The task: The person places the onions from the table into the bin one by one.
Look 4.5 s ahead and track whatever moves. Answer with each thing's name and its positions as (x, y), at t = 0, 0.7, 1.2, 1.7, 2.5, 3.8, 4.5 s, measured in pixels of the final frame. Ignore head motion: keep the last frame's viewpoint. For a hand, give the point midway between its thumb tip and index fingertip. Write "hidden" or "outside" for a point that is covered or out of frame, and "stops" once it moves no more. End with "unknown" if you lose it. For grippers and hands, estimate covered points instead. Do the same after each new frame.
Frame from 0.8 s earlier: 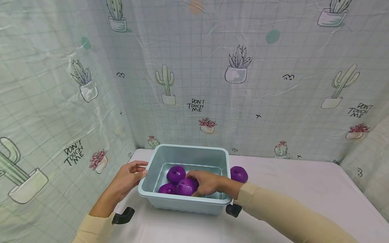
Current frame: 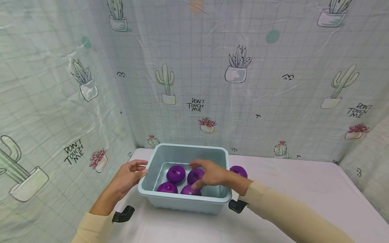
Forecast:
purple onion: (238, 173) (238, 173) (240, 175) (241, 176) (248, 174) (216, 178) (210, 180)
right hand: (189, 177) (236, 161) (237, 174) (238, 178) (244, 177) (212, 181) (206, 183)

